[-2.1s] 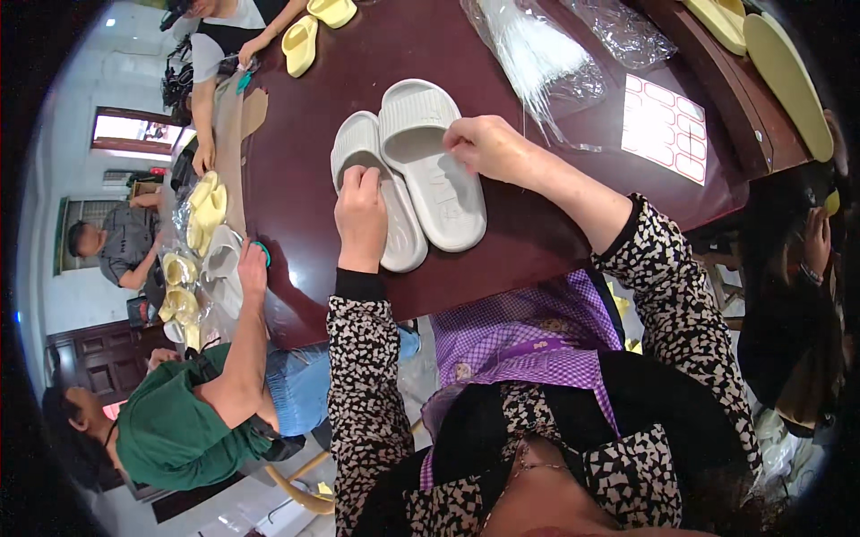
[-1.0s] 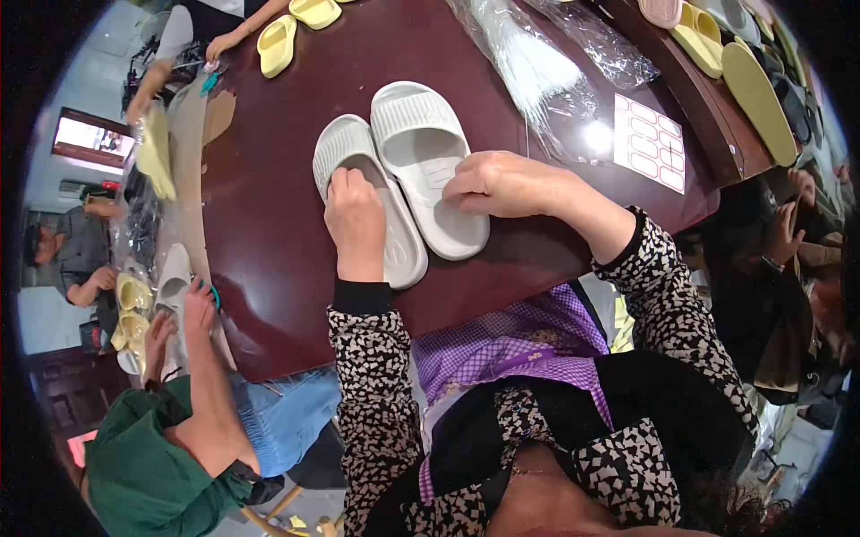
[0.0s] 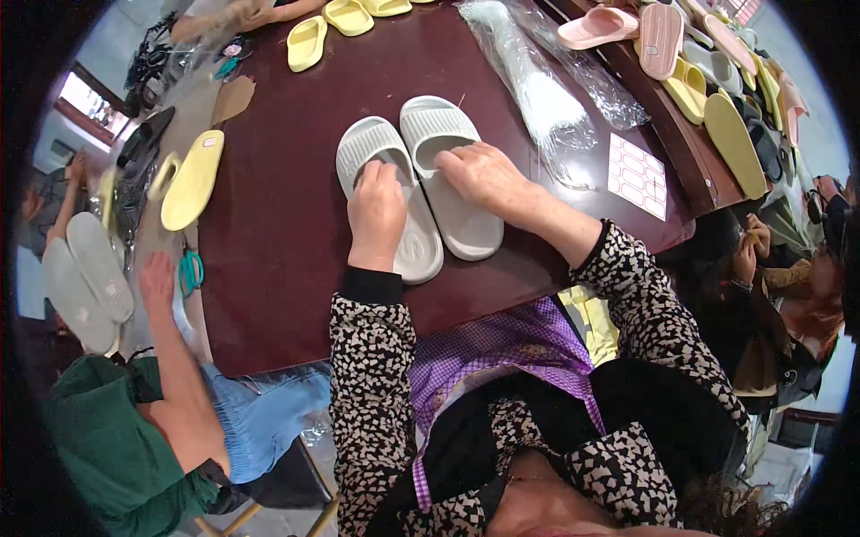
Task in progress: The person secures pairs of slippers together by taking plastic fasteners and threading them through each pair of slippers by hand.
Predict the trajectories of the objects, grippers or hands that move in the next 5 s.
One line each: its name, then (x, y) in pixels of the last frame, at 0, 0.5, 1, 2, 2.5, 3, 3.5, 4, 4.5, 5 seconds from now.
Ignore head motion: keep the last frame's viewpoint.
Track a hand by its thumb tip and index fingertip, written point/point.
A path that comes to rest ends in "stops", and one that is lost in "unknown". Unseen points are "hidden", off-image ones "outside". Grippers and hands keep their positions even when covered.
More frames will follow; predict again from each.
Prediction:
light grey slipper: (390, 199) (389, 201) (393, 200) (396, 204) (422, 270) (427, 265) stops
light grey slipper: (451, 177) (450, 184) (450, 184) (450, 184) (471, 248) (485, 237) (489, 237) stops
thin plastic fastener: (458, 106) (454, 102) (444, 87) (386, 100) (396, 145) (414, 154) (415, 167) (418, 165) (417, 168) (417, 175)
left hand: (392, 181)/(393, 173) (395, 181)/(397, 165) (401, 178)/(402, 163) (373, 158)/(373, 141) (405, 165)/(407, 159) (402, 162)/(407, 158) (403, 164)/(405, 162) (402, 165)/(409, 163) (402, 167)/(410, 165) (405, 174)/(410, 173)
right hand: (455, 174)/(454, 170) (475, 114)/(472, 109) (449, 96)/(458, 101) (407, 105)/(402, 101) (413, 149)/(410, 145) (432, 165)/(430, 161) (432, 175)/(427, 169) (432, 171)/(431, 168) (433, 173)/(430, 171) (436, 179)/(432, 176)

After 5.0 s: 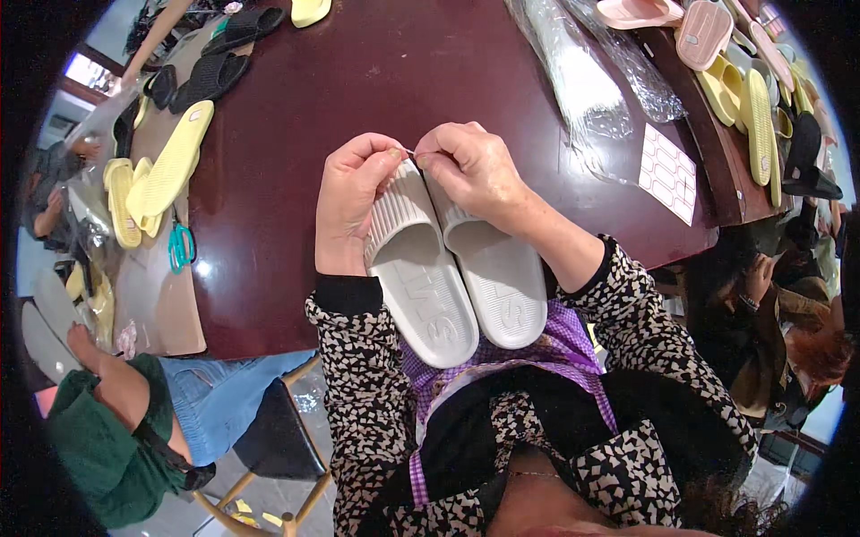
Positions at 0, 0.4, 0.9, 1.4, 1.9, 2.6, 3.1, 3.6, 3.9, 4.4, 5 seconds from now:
light grey slipper: (418, 263) (419, 266) (414, 261) (424, 252) (482, 212) hidden hidden hidden hidden hidden hidden
light grey slipper: (492, 247) (493, 249) (490, 245) (500, 222) (543, 165) hidden hidden hidden hidden hidden hidden
thin plastic fastener: (410, 152) (410, 156) (407, 140) (399, 136) (440, 96) hidden hidden hidden hidden hidden hidden
thin plastic fastener: hidden hidden hidden hidden hidden hidden hidden (572, 153) (542, 131) (488, 152) (344, 283)
left hand: (396, 150)/(402, 149) (397, 158)/(402, 157) (390, 147)/(396, 144) (361, 138)/(367, 135) (328, 136)/(332, 127) (338, 136)/(341, 129) (345, 135)/(350, 128) (480, 135)/(489, 116) (522, 135)/(537, 115) (496, 165)/(512, 164) (378, 301)/(403, 289)
right hand: (431, 158)/(426, 155) (431, 163)/(428, 160) (433, 138)/(433, 135) (459, 256)/(451, 222) (508, 182)/(503, 145) (666, 90)/(664, 75) (586, 163)/(575, 150) (588, 203)/(577, 183) (564, 166)/(545, 138) (540, 50)/(532, 24) (549, 45)/(543, 21)

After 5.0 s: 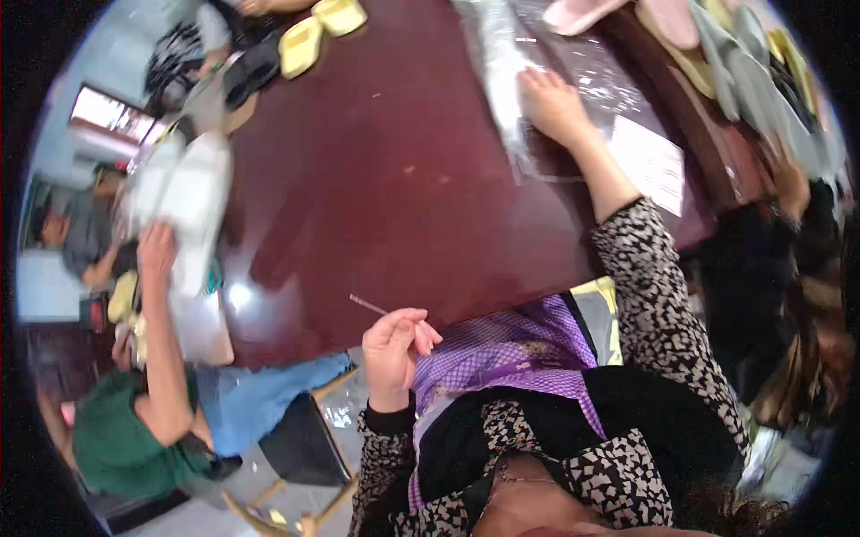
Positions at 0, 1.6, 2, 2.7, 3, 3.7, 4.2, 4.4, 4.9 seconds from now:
light grey slipper: hidden (294, 152) (340, 206) (349, 193) (349, 193) (349, 193) (355, 208) stops
light grey slipper: hidden (324, 194) (398, 201) (416, 202) stops
thin plastic fastener: (379, 310) (431, 130) (498, 147) (466, 56) (456, 249) (430, 263) (437, 141) (454, 115) (401, 119)
left hand: (406, 323)/(425, 314) (298, 169)/(289, 165) (370, 187)/(357, 197) (423, 194)/(441, 191) (406, 265)/(401, 255) (395, 268)/(393, 262) (377, 203)/(375, 202) (379, 198)/(376, 199) (372, 195)/(371, 191)
right hand: (531, 95)/(525, 72) (446, 149)/(440, 153) (494, 99)/(483, 102) (487, 71)/(466, 77) (475, 169)/(465, 180) (452, 217)/(448, 228) (447, 180)/(445, 191) (465, 147)/(465, 156) (435, 107)/(436, 100)

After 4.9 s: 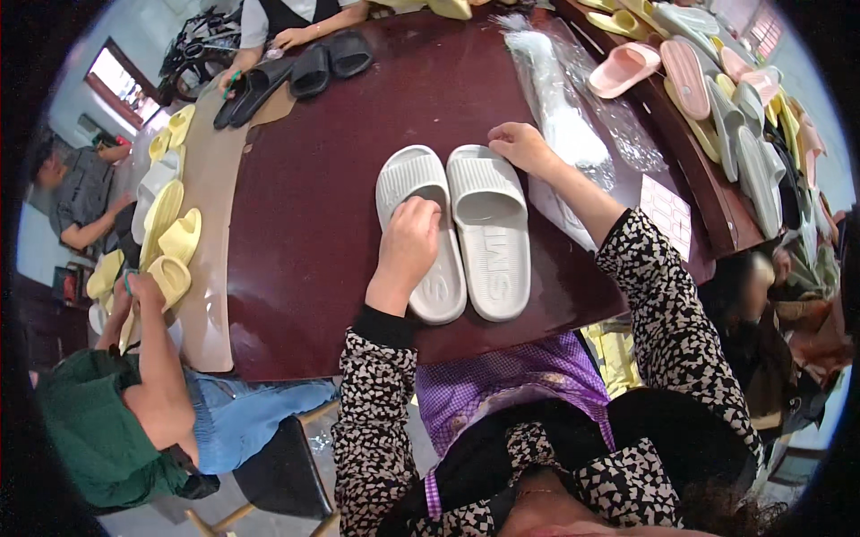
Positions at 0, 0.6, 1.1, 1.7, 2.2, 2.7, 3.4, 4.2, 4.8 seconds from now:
light grey slipper: (421, 234) (419, 238) (418, 237) (420, 244) (417, 240) (434, 277) (437, 282) stops
light grey slipper: (489, 231) (489, 231) (489, 231) (489, 231) (489, 231) (508, 265) stops
thin plastic fastener: (470, 150) (411, 148) (400, 164) (389, 168) (394, 149) (399, 184) (422, 201) (429, 202) (433, 205)
left hand: (436, 218)/(434, 213) (440, 221)/(440, 218) (442, 218)/(443, 214) (441, 217)/(442, 212) (438, 213)/(442, 207) (398, 191)/(399, 180) (407, 196)/(411, 193) (418, 200)/(423, 199) (424, 204)/(429, 204)
right hand: (491, 144)/(490, 136) (425, 140)/(418, 138) (414, 159)/(410, 160) (403, 166)/(399, 168) (403, 151)/(399, 150) (410, 176)/(408, 176) (442, 199)/(438, 197) (444, 202)/(440, 199) (444, 204)/(441, 186)

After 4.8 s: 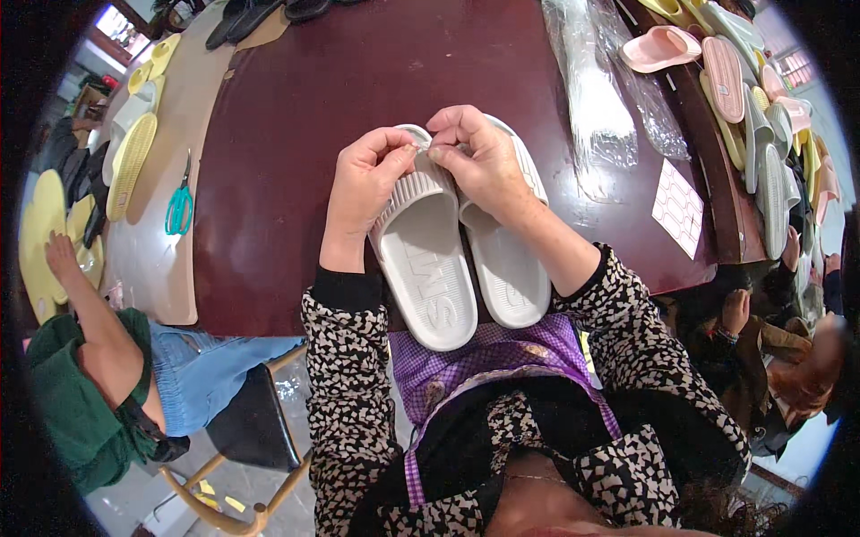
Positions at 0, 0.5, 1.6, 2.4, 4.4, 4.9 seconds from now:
light grey slipper: (421, 243) (423, 239) (420, 245) (425, 240) (441, 235) (438, 243)
thin plastic fastener: (422, 148) (425, 147) hidden (421, 138) (419, 124) (416, 126)
left hand: (411, 146)/(417, 146) (416, 150)/(423, 147) (416, 153)/(422, 150) (400, 136)/(404, 131) (390, 117)/(394, 117) (389, 118)/(391, 116)
right hand: (436, 148)/(435, 126) (437, 149)/(437, 129) (433, 148)/(435, 127) (444, 147)/(444, 129) (458, 133)/(450, 116) (469, 129)/(458, 111)

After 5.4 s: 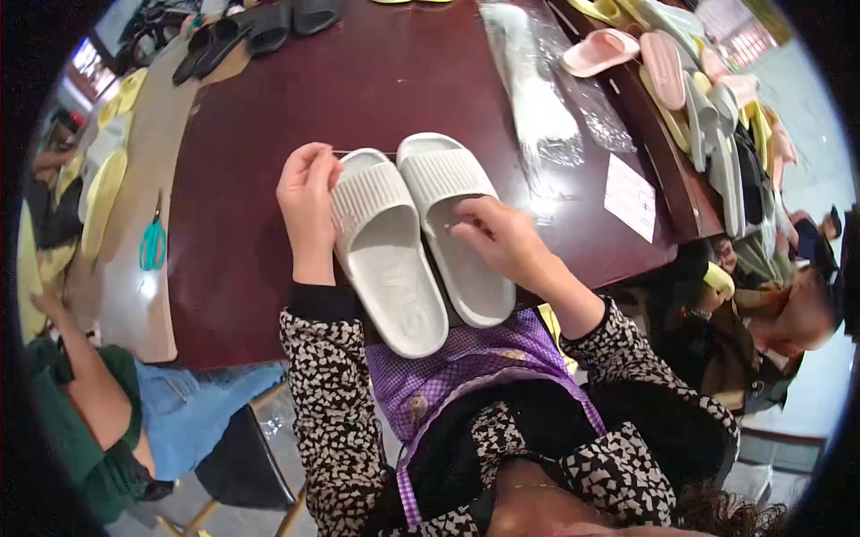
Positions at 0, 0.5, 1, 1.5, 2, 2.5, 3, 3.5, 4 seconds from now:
light grey slipper: (386, 252) (390, 250) (545, 173) hidden hidden hidden hidden hidden hidden
light grey slipper: (456, 226) (454, 216) (592, 130) hidden hidden hidden hidden hidden hidden
thin plastic fastener: (360, 152) (341, 157) hidden hidden hidden hidden hidden hidden hidden
left hand: (327, 153)/(332, 149) (321, 160)/(325, 153) (304, 167)/(308, 157) (316, 159)/(320, 150) (321, 159)/(326, 153) (329, 164)/(335, 159) (336, 160)/(343, 155) (285, 185)/(303, 185) (133, 440)/(151, 409)
right hand: (458, 226)/(464, 212) (412, 217)/(431, 219) (589, 142)/(587, 140) (650, 87)/(663, 67) (528, 166)/(532, 152) (550, 179)/(552, 165) (553, 180)/(556, 170) (543, 181)/(547, 174) (545, 180)/(546, 171)

